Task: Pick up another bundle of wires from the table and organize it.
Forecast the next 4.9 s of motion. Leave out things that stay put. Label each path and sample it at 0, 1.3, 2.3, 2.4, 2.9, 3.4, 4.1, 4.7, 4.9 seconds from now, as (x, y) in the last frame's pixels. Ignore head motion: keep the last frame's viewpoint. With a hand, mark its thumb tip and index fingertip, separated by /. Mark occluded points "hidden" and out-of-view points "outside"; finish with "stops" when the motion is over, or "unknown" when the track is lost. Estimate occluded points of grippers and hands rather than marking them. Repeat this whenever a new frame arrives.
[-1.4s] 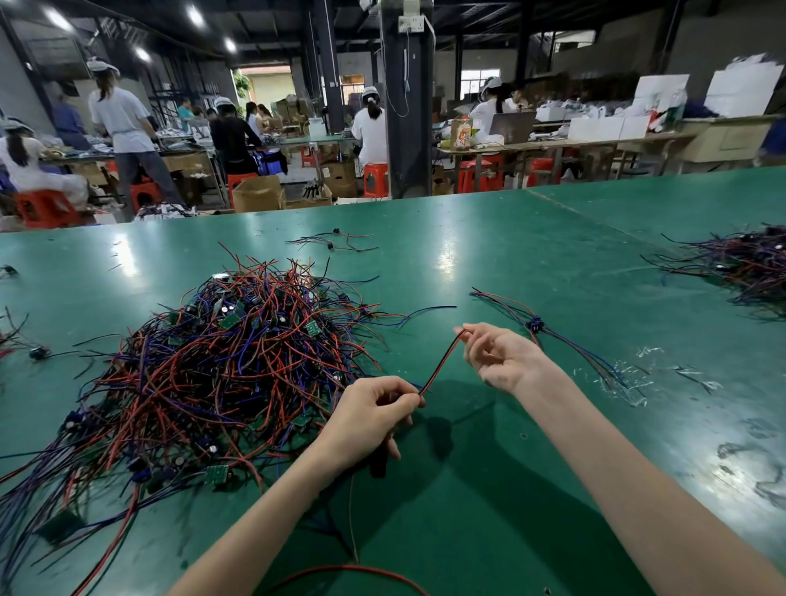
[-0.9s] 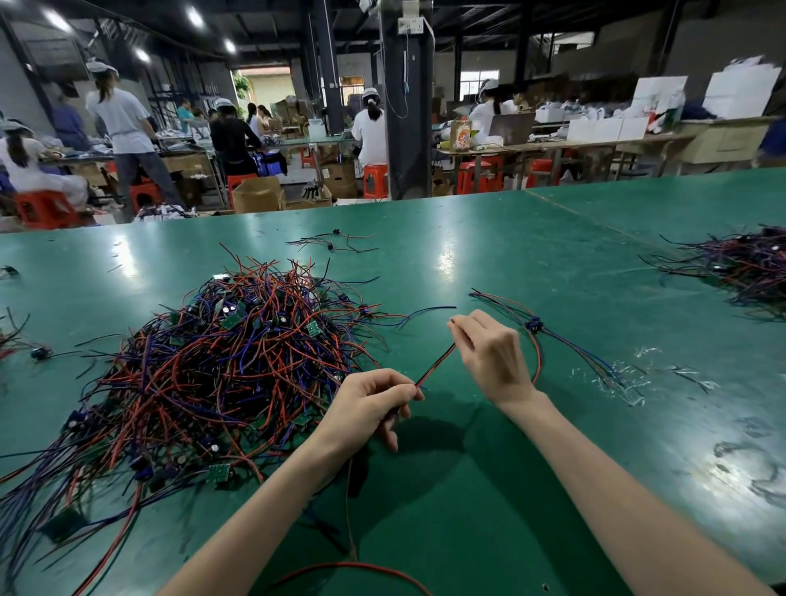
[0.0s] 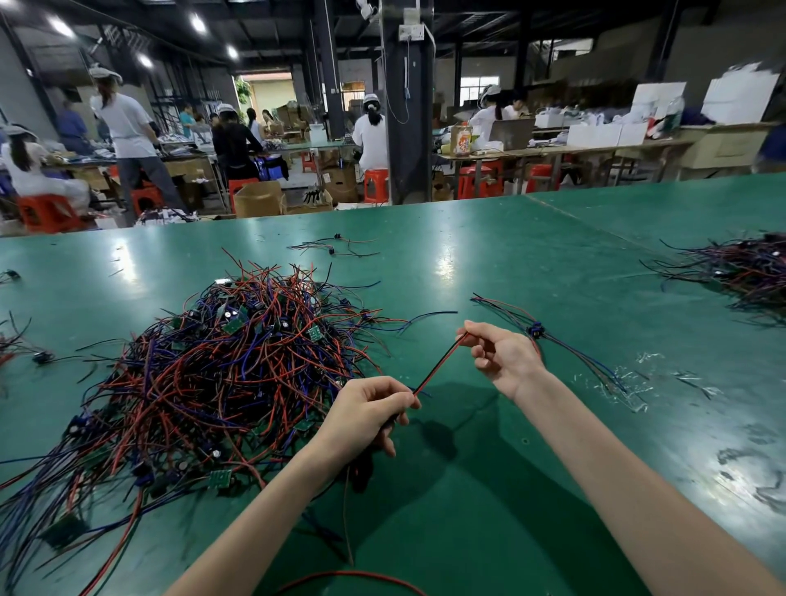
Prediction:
small circuit board with red, black and blue wires: (405, 402) (406, 401) (372, 369) (374, 369) (380, 358) (370, 351) (345, 345) (333, 342) (328, 340)
left hand: (411, 399)/(417, 409) (412, 398)/(418, 409) (375, 350)/(384, 353) (378, 348)/(388, 350) (384, 358)/(398, 371) (382, 360)/(388, 358) (362, 351)/(357, 346) (351, 347)/(339, 347) (345, 343)/(336, 342)
right hand: (461, 327)/(460, 335) (463, 322)/(460, 333) (364, 389)/(364, 398) (369, 389)/(369, 395) (378, 384)/(371, 389) (376, 390)/(381, 402) (370, 424)/(393, 421) (381, 415)/(397, 415) (380, 419)/(398, 417)

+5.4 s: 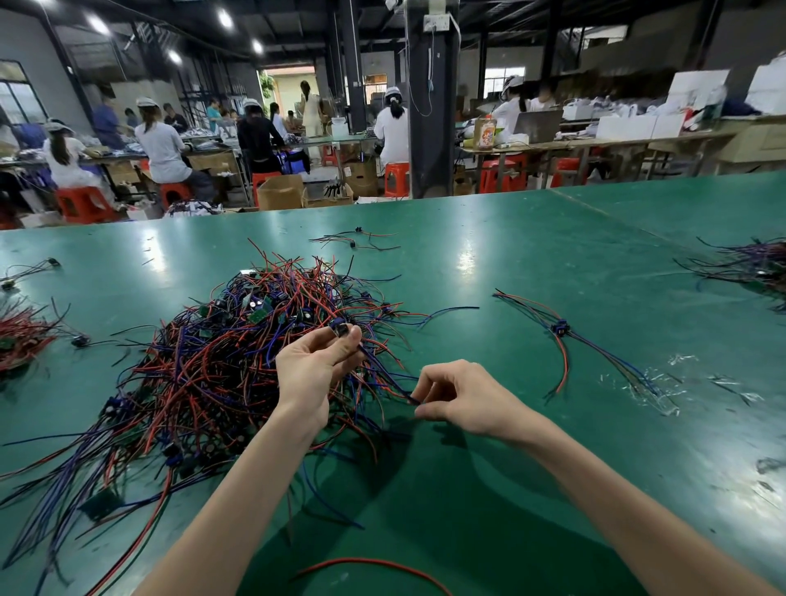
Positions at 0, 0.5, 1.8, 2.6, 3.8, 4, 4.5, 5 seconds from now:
small circuit board with red, black and blue wires: (341, 329) (339, 330) (346, 339) (335, 336) (330, 335) (331, 335) (324, 332) (362, 338)
left hand: (357, 329)/(343, 329) (358, 332)/(348, 333) (365, 342)/(360, 340) (358, 338)/(354, 336) (354, 336)/(349, 334) (355, 337)/(350, 336) (350, 330)/(344, 330) (385, 341)/(381, 336)
right hand: (410, 414)/(417, 406) (421, 403)/(430, 409) (395, 395)/(390, 404) (406, 431)/(405, 439) (399, 427)/(398, 426) (397, 428)/(399, 429) (396, 400)/(397, 430) (386, 367)/(390, 377)

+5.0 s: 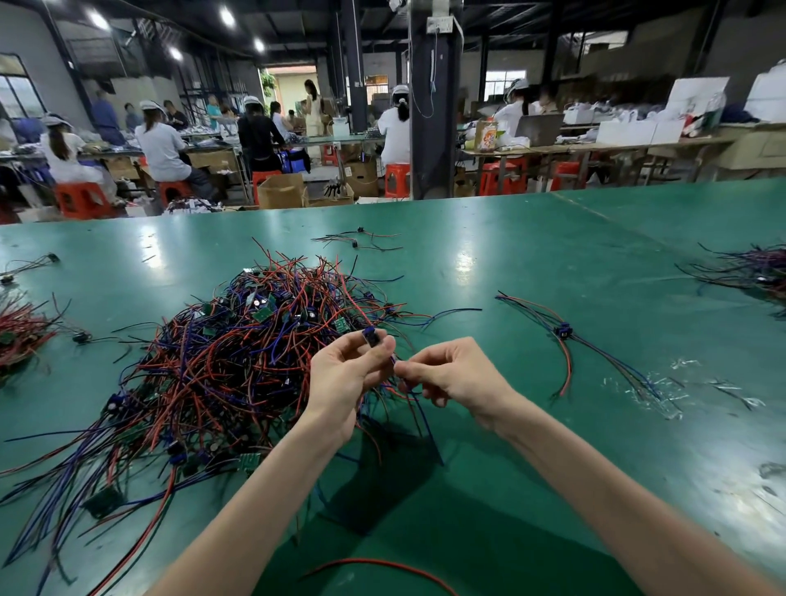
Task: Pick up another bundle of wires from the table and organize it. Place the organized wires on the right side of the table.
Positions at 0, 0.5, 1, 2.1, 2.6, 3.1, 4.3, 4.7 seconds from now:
small circuit board with red, black and blue wires: (372, 338) (455, 264) (564, 330) stops
small circuit board with red, black and blue wires: hidden hidden hidden hidden (359, 314) (347, 302) (411, 353) (416, 362)
left hand: (391, 342)/(387, 336) (406, 356)/(404, 341) (403, 353)/(409, 348) (414, 395)/(404, 401) (418, 391)/(410, 397) (418, 389)/(411, 399) (413, 360)/(417, 370) (418, 361)/(421, 371)
right hand: (392, 367)/(397, 377) (472, 293)/(476, 300) (570, 351)/(582, 349) (389, 336)/(389, 335) (354, 311)/(357, 311) (333, 282)/(343, 282) (412, 358)/(412, 343) (413, 351)/(419, 349)

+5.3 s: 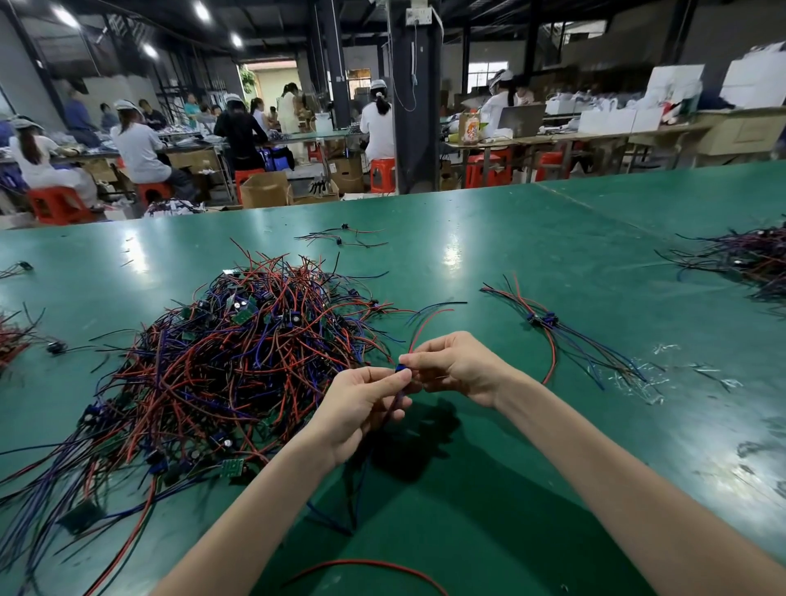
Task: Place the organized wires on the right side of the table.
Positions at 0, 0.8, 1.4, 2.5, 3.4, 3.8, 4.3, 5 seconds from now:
small circuit board with red, black and blue wires: (402, 371) (411, 394) (396, 394) (402, 402) (403, 410) (404, 408) (368, 360) (367, 358)
left hand: (409, 373)/(409, 381) (417, 381)/(428, 388) (406, 372)/(410, 390) (413, 393)/(412, 398) (421, 395)/(419, 401) (421, 392)/(421, 401) (372, 337)/(375, 341) (366, 341)/(371, 340)
right hand: (398, 363)/(405, 368) (444, 326)/(441, 334) (445, 318)/(445, 324) (458, 314)/(453, 323) (459, 314)/(458, 321) (462, 312)/(458, 320) (371, 375)/(373, 385) (378, 371)/(378, 378)

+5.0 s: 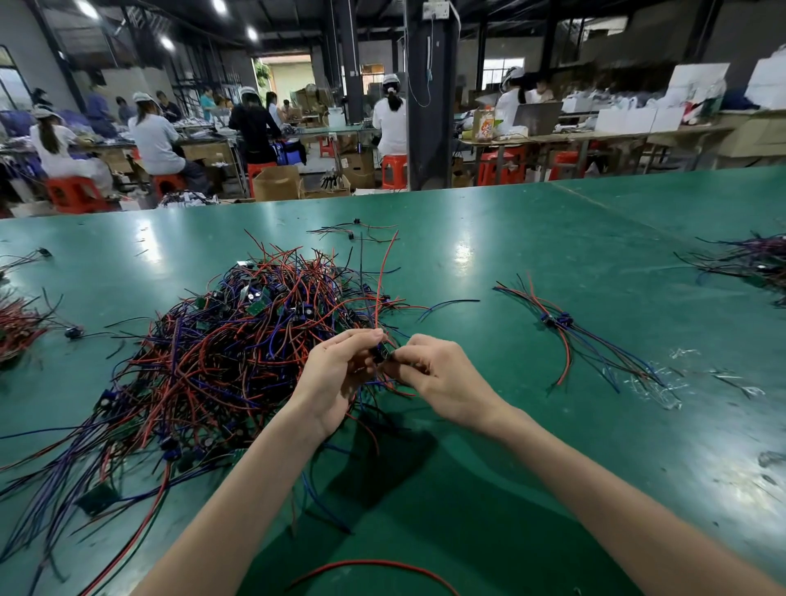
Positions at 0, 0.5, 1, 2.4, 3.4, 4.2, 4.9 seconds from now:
small circuit board with red, black and blue wires: (379, 353) (383, 352) (349, 328) (318, 327) (319, 324) (320, 324) (371, 340)
left hand: (379, 335)/(384, 334) (381, 331)/(383, 335) (342, 310)/(346, 312) (307, 312)/(317, 320) (308, 307)/(313, 311) (311, 309)/(317, 314) (365, 322)/(369, 327)
right hand: (391, 365)/(390, 373) (388, 368)/(397, 376) (405, 364)/(408, 370) (434, 357)/(419, 357) (430, 385)/(416, 376) (432, 393)/(422, 389) (386, 350)/(389, 355)

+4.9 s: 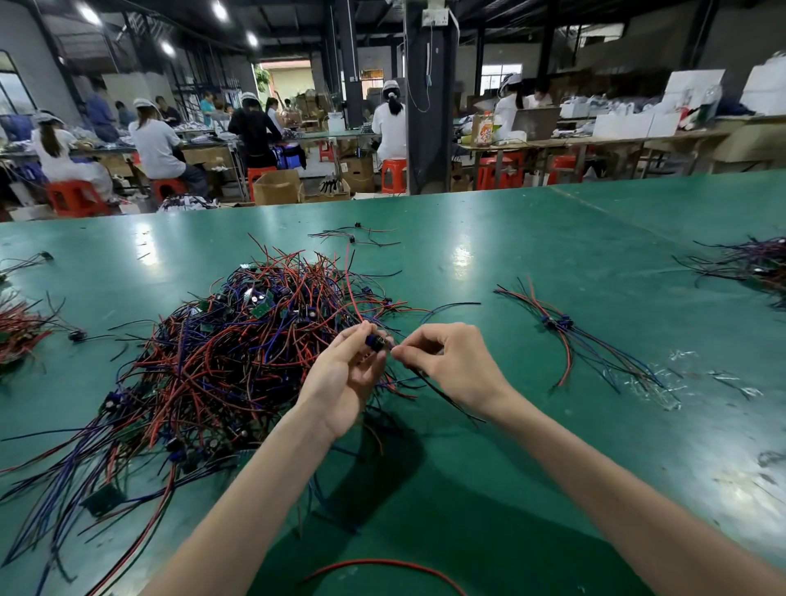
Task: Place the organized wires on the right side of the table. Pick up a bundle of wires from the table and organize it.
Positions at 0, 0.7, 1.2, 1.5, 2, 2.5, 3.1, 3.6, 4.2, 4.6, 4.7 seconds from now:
small circuit board with red, black and blue wires: (376, 342) (521, 270) (554, 317) stops
small circuit board with red, black and blue wires: hidden hidden hidden hidden (383, 310) (385, 309) (456, 295) (441, 338) (438, 365) stops
left hand: (369, 324)/(373, 329) (388, 331)/(405, 330) (386, 338)/(402, 339) (395, 369)/(405, 378) (398, 370)/(402, 383) (398, 373)/(400, 386) (391, 365)/(401, 374) (433, 345)/(443, 356) (427, 368)/(436, 371) (437, 365)/(436, 380) (438, 365)/(438, 381)
right hand: (389, 352)/(393, 357) (530, 285)/(533, 284) (557, 331)/(574, 329) (478, 298)/(478, 302) (395, 307)/(372, 299) (395, 263)/(397, 264) (459, 289)/(446, 290) (443, 334)/(431, 325) (429, 346)/(441, 354) (429, 347)/(437, 355) (436, 339)/(441, 348)

